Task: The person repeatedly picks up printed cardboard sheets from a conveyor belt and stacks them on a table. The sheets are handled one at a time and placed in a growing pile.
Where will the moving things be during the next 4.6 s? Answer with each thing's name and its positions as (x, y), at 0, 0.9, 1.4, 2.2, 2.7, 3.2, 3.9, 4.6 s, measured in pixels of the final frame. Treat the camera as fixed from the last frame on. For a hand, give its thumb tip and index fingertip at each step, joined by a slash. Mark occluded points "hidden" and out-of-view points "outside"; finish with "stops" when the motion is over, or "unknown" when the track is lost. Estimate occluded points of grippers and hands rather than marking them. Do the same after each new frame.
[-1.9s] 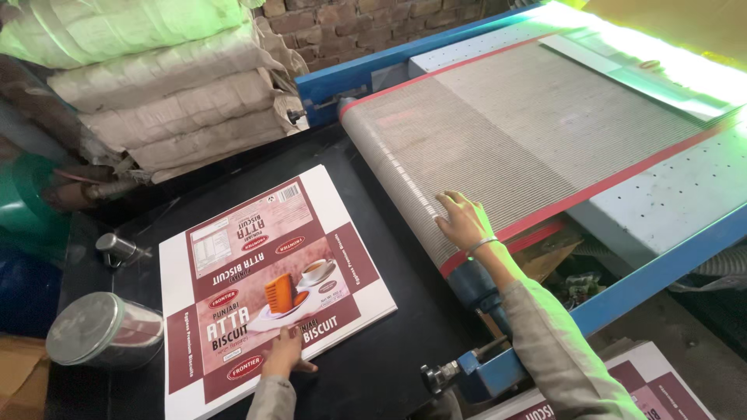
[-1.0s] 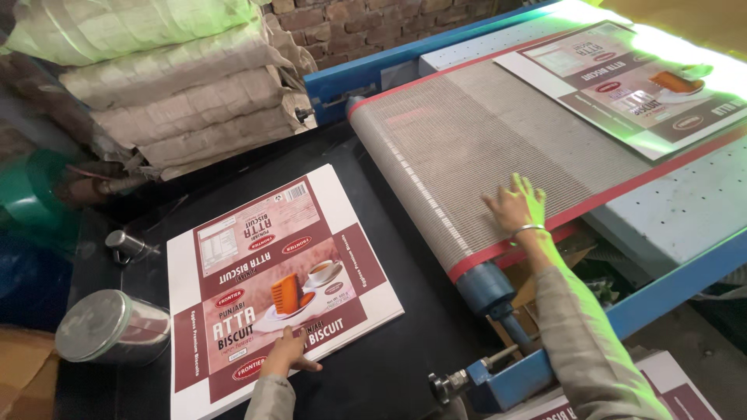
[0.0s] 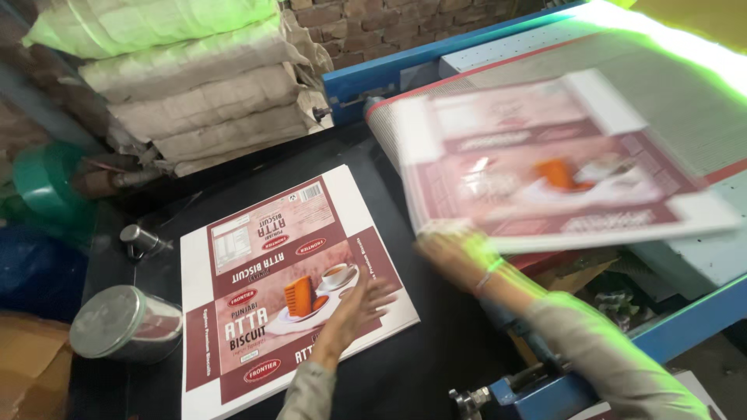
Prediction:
printed biscuit box sheet: (539, 157) (272, 281) (270, 276) (282, 275) stops
left hand: (363, 282)/(377, 285) (211, 394)/(176, 370) outside/(189, 374) (260, 404)/(250, 342) (309, 393)/(300, 339) (311, 387)/(300, 339) (311, 387)/(302, 341) (309, 381)/(303, 345)
right hand: (435, 251)/(428, 241) (380, 344)/(358, 324) (394, 306)/(403, 270) (430, 250)/(421, 224) (437, 242)/(433, 226) (438, 242)/(435, 227) (512, 210)/(520, 184) (600, 199)/(614, 180)

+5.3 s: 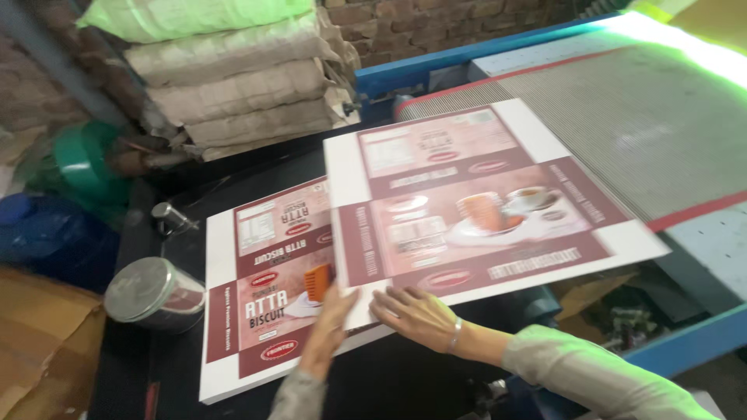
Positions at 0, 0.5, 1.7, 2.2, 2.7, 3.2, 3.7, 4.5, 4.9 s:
printed biscuit box sheet: (467, 196) (297, 265) (305, 263) (305, 263) (305, 263) (305, 263) hidden hidden hidden
printed biscuit box sheet: hidden hidden (699, 114) (699, 114) (653, 123) (487, 191) (305, 264) (301, 264) (307, 262)
left hand: (358, 287)/(359, 273) (215, 353)/(210, 346) (308, 354)/(286, 315) (338, 336)/(327, 317) (345, 325)/(332, 316) (387, 278)/(392, 270) (218, 351)/(216, 346) (227, 408)/(211, 353) (256, 398)/(232, 342)
right hand: (401, 320)/(382, 301) (400, 327)/(375, 313) (437, 249)/(428, 212) (560, 215)/(583, 180) (620, 208)/(626, 200) (405, 320)/(389, 301) (404, 317)/(382, 303) (413, 299)/(419, 261) (416, 272)/(413, 235)

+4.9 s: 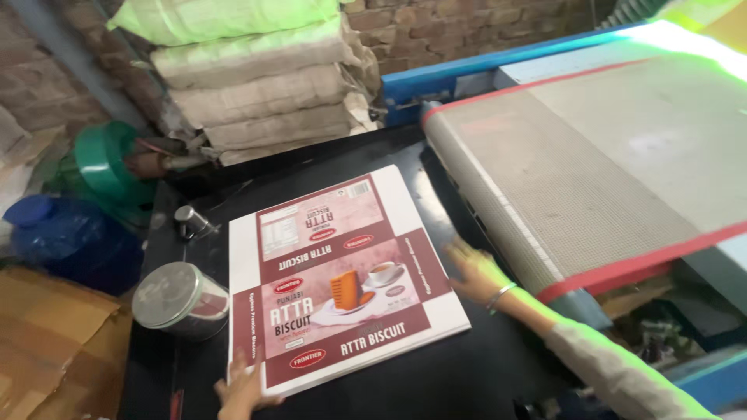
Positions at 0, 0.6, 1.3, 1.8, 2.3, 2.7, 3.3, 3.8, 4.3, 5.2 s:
printed biscuit box sheet: hidden hidden outside outside outside outside outside (619, 178) (351, 256) (326, 268)
left hand: (282, 405)/(258, 347) (387, 365)/(359, 343) (387, 362)/(359, 347) (387, 360)/(360, 340) (386, 360)/(358, 341) (385, 361)/(358, 342) (385, 362)/(359, 347) (424, 288)/(442, 300) (257, 350)/(255, 331) (254, 410)/(234, 362)
right hand: (449, 282)/(446, 245) (541, 232)/(541, 214) (537, 234)/(535, 222) (534, 237)/(530, 226) (523, 243)/(521, 227) (565, 230)/(569, 222) (689, 230)/(715, 203) (483, 291)/(475, 282) (454, 301)/(435, 280) (439, 301)/(442, 266)

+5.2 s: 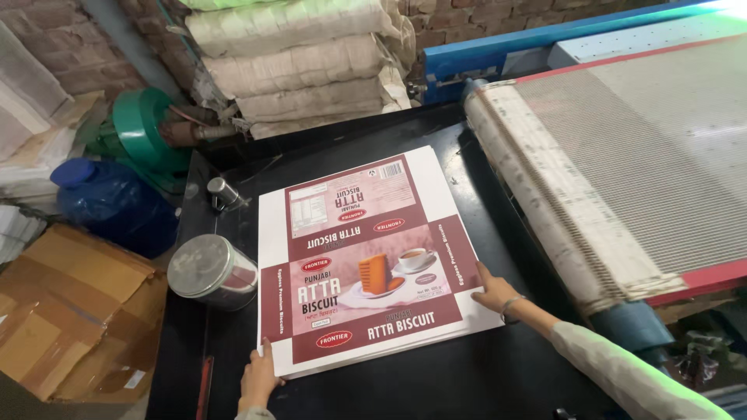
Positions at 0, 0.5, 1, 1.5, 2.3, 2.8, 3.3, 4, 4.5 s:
printed biscuit box sheet: hidden hidden hidden outside outside outside outside (439, 243) (366, 257)
left hand: (284, 384)/(266, 336) (374, 342)/(353, 303) (404, 347)/(391, 322) (403, 344)/(393, 323) (401, 342)/(395, 324) (403, 344)/(395, 325) (449, 318)/(443, 311) (314, 321)/(311, 305) (295, 376)/(264, 336)
right hand: (475, 297)/(481, 261) (524, 252)/(525, 211) (627, 225)/(634, 196) (622, 232)/(627, 206) (648, 227)/(656, 204) (703, 231)/(745, 204) (736, 225)/(735, 226) (506, 313)/(485, 289) (473, 325)/(460, 304)

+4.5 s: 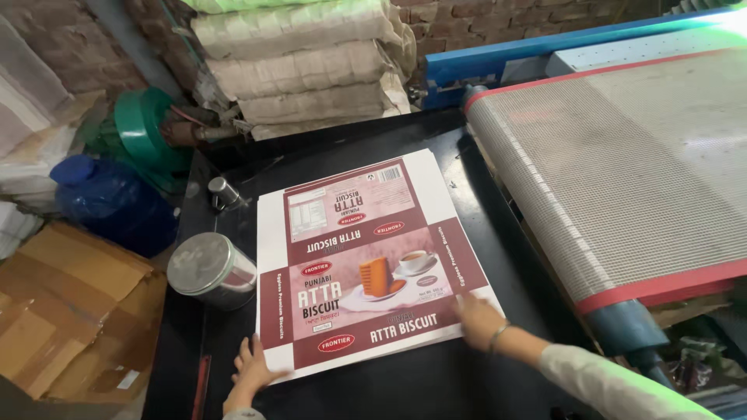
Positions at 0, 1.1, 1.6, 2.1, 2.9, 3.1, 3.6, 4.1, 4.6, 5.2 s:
printed biscuit box sheet: hidden outside outside outside outside outside (647, 217) (390, 251) (367, 249) (369, 248)
left hand: (289, 374)/(259, 334) (401, 371)/(377, 318) (403, 376)/(378, 321) (400, 376)/(377, 320) (403, 355)/(390, 333) (439, 335)/(429, 324) (459, 290)/(456, 274) (283, 323)/(268, 308) (285, 390)/(268, 333) (295, 387)/(273, 335)
right hand: (468, 324)/(456, 304) (616, 240)/(634, 209) (611, 248)/(624, 215) (615, 247)/(624, 218) (737, 240)/outside outside (494, 342)/(479, 320) (463, 316)/(451, 299) (476, 294)/(483, 264) (480, 297)/(482, 257)

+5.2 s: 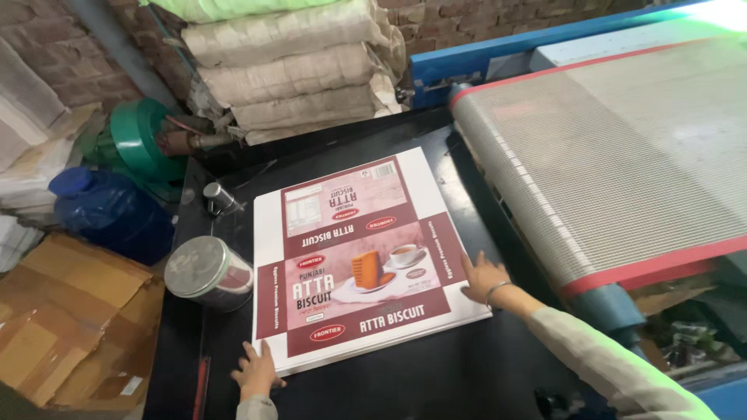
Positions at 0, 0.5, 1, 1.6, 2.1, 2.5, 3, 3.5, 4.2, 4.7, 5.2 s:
printed biscuit box sheet: hidden outside outside outside outside (659, 187) (381, 233) (357, 248) stops
left hand: (288, 386)/(266, 337) (416, 336)/(390, 309) (413, 337)/(393, 314) (412, 337)/(385, 317) (445, 316)/(426, 301) (466, 270)/(477, 278) (277, 321)/(277, 308) (279, 385)/(264, 332) (337, 346)/(316, 296) (437, 320)/(409, 289) (435, 322)/(409, 289)
right hand: (465, 290)/(466, 251) (548, 237)/(550, 210) (548, 231)/(549, 205) (643, 218)/(665, 187) (715, 219)/(722, 209) (499, 298)/(491, 287) (477, 289)/(461, 269) (462, 306)/(459, 278) (503, 239)/(506, 201) (626, 216)/(642, 187) (625, 215)/(637, 187)

